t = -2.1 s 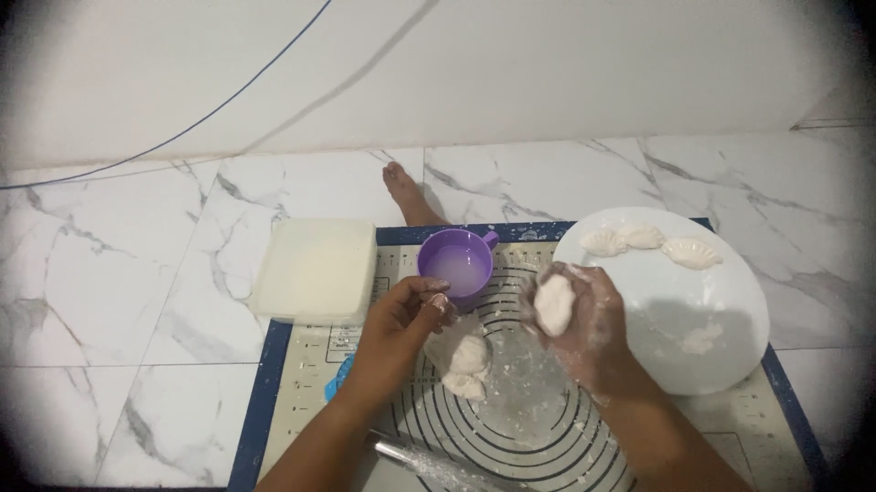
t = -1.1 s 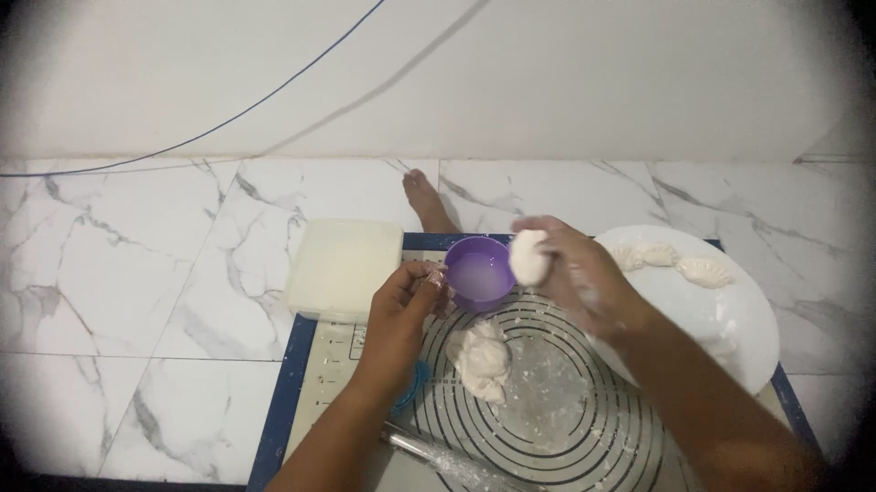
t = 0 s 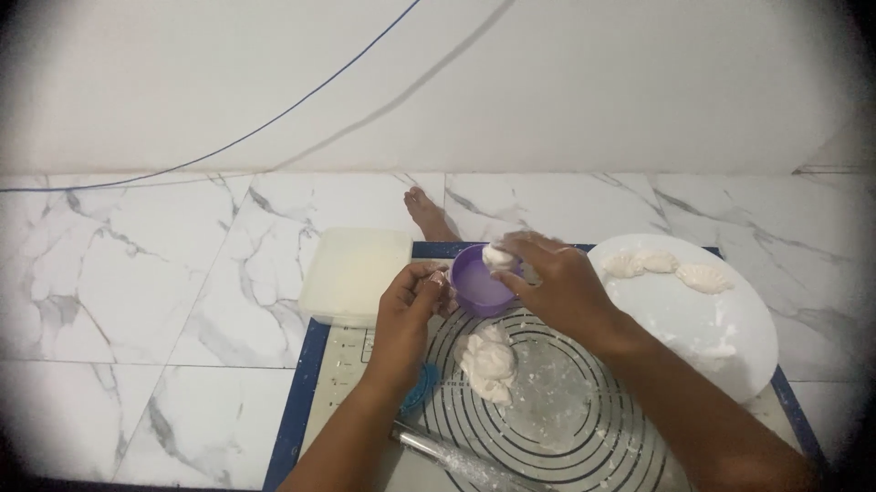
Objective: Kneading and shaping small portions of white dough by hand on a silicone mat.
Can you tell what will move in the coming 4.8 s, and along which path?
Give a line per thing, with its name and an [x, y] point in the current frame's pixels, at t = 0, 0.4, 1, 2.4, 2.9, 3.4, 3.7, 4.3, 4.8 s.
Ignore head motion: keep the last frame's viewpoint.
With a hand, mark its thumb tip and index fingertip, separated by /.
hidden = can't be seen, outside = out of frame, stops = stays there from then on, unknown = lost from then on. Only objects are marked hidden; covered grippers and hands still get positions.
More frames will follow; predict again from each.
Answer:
small white dough ball: [498, 257] [554, 267] [569, 311] [558, 306] [565, 313] [574, 320] [560, 295] [581, 329] [547, 306]
right hand: [500, 275]/[498, 242] [572, 256]/[556, 235] [574, 267]/[558, 299] [571, 276]/[543, 279] [571, 279]/[550, 287] [566, 277]/[567, 306] [579, 273]/[560, 262] [585, 266]/[572, 308] [553, 277]/[527, 279]

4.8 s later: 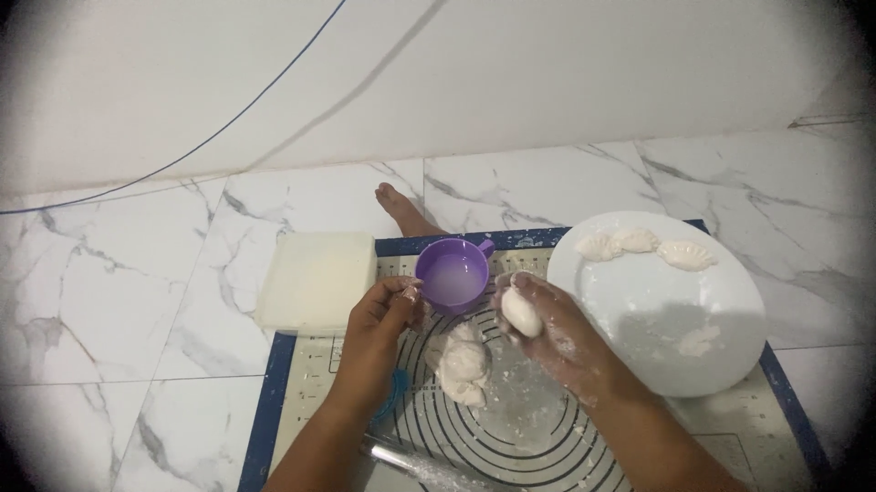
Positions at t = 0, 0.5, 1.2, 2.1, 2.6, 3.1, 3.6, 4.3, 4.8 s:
small white dough ball: [520, 312] [546, 334] [547, 327] [552, 319] [539, 301] [549, 320] [549, 321] [554, 315] [549, 313]
right hand: [523, 280]/[498, 283] [535, 277]/[540, 311] [536, 277]/[539, 311] [550, 269]/[544, 297] [553, 267]/[529, 266] [545, 269]/[540, 306] [543, 274]/[543, 303] [556, 266]/[552, 295] [551, 261]/[535, 303]

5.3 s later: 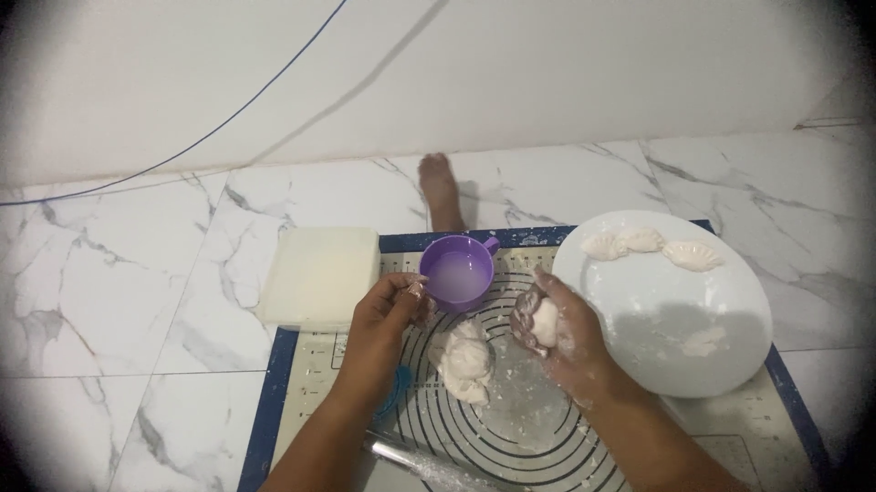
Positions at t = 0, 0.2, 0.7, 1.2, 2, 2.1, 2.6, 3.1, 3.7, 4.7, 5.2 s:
small white dough ball: [545, 323] [546, 325] [526, 315] [542, 325] [564, 308] [559, 316] [532, 286] [563, 311] [560, 311] [573, 310] [550, 299]
right hand: [544, 269]/[528, 309] [539, 273]/[534, 315] [520, 277]/[508, 274] [539, 272]/[534, 316] [576, 249]/[553, 283] [559, 255]/[543, 298] [533, 336]/[546, 270] [563, 265]/[557, 295] [558, 262]/[547, 296] [570, 262]/[571, 294] [565, 259]/[539, 276]

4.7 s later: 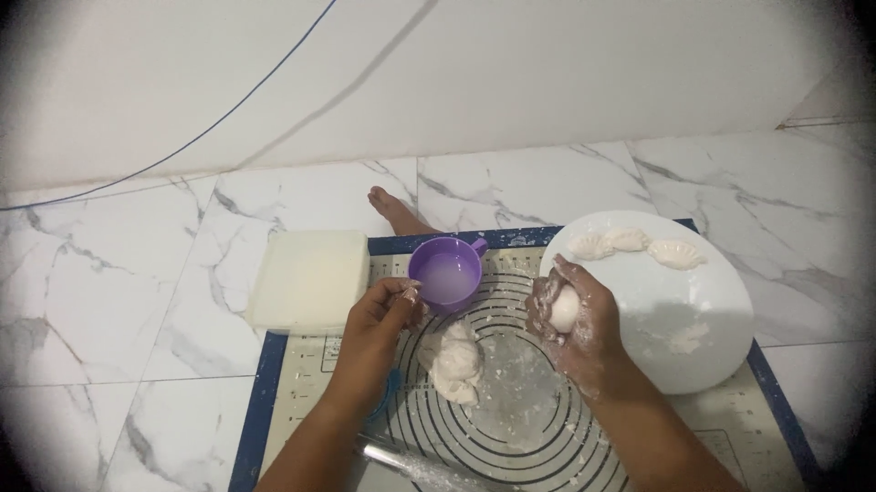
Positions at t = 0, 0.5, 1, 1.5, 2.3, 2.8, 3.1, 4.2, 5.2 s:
small white dough ball: [564, 309] [542, 298] [527, 309] [444, 343] [391, 335] [394, 338] [396, 338] [383, 335] [387, 322]
left hand: [410, 295]/[423, 289] [411, 298]/[424, 292] [445, 327]/[444, 302] [477, 356]/[466, 310] [389, 288]/[393, 326] [393, 289]/[402, 329] [397, 290]/[405, 332] [373, 280]/[388, 323] [370, 284]/[391, 308]
right hand: [561, 261]/[562, 293] [556, 258]/[530, 275] [547, 265]/[527, 287] [539, 276]/[459, 281] [583, 250]/[540, 257] [582, 248]/[541, 257] [583, 249]/[541, 258] [564, 250]/[532, 255] [562, 255]/[535, 260]

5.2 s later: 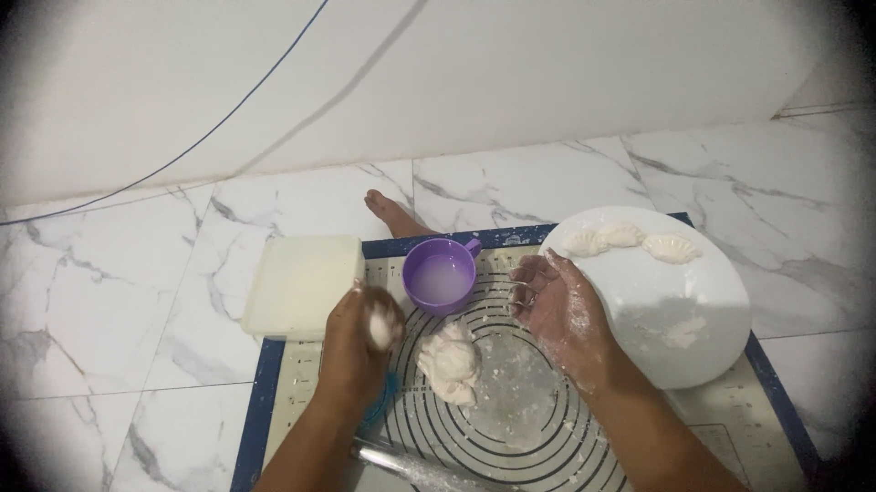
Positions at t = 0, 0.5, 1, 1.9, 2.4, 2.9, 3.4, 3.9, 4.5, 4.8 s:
small white dough ball: [381, 327] [372, 315] [386, 342] [394, 349] [396, 350] [437, 313] [501, 287] [540, 313] [525, 299] [541, 323]
left hand: [364, 289]/[385, 313] [360, 281]/[377, 272] [386, 297]/[394, 326] [401, 306]/[395, 336] [405, 308]/[401, 336] [438, 338]/[437, 298] [393, 299]/[407, 286] [405, 305]/[414, 296] [407, 304]/[415, 300] [407, 307]/[417, 305]
right hand: [554, 256]/[528, 262] [552, 250]/[521, 258] [551, 258]/[529, 260] [552, 257]/[528, 262] [552, 255]/[527, 260] [473, 332]/[475, 270] [495, 306]/[497, 249] [533, 285]/[532, 290] [511, 314]/[506, 267] [550, 261]/[548, 301]

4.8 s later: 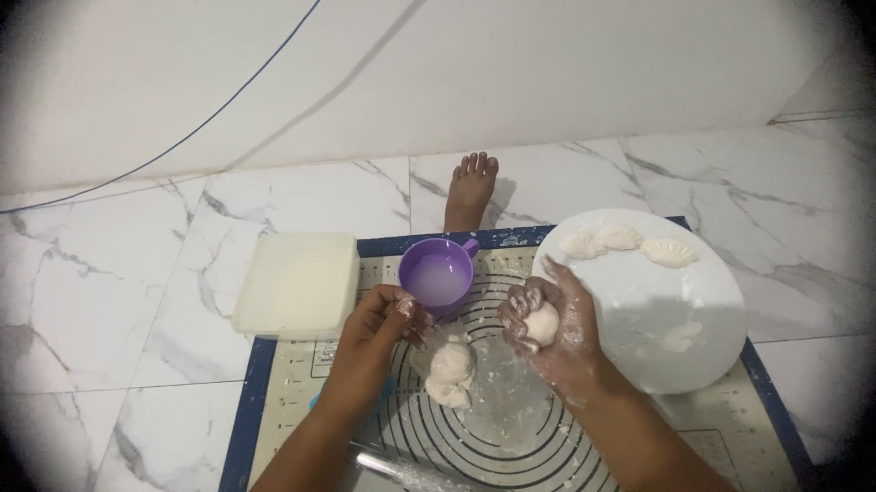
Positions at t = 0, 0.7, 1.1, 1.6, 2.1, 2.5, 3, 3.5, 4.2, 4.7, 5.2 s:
small white dough ball: [541, 324] [512, 312] [519, 312] [532, 343] [512, 315] [526, 335] [523, 325] [531, 332] [519, 322] [521, 330] [529, 337]
left hand: [406, 307]/[416, 304] [393, 312]/[399, 306] [395, 317]/[397, 306] [393, 318]/[398, 314] [401, 316]/[405, 309] [400, 316]/[404, 312] [405, 315]/[408, 314] stops
right hand: [550, 262]/[548, 302] [532, 277]/[518, 284] [521, 279]/[510, 287] [529, 279]/[531, 302] [517, 291]/[505, 280] [521, 285]/[515, 315] [534, 286]/[522, 297] [528, 279]/[528, 303] [531, 278]/[510, 290] [526, 287]/[515, 307] [530, 281]/[524, 308]

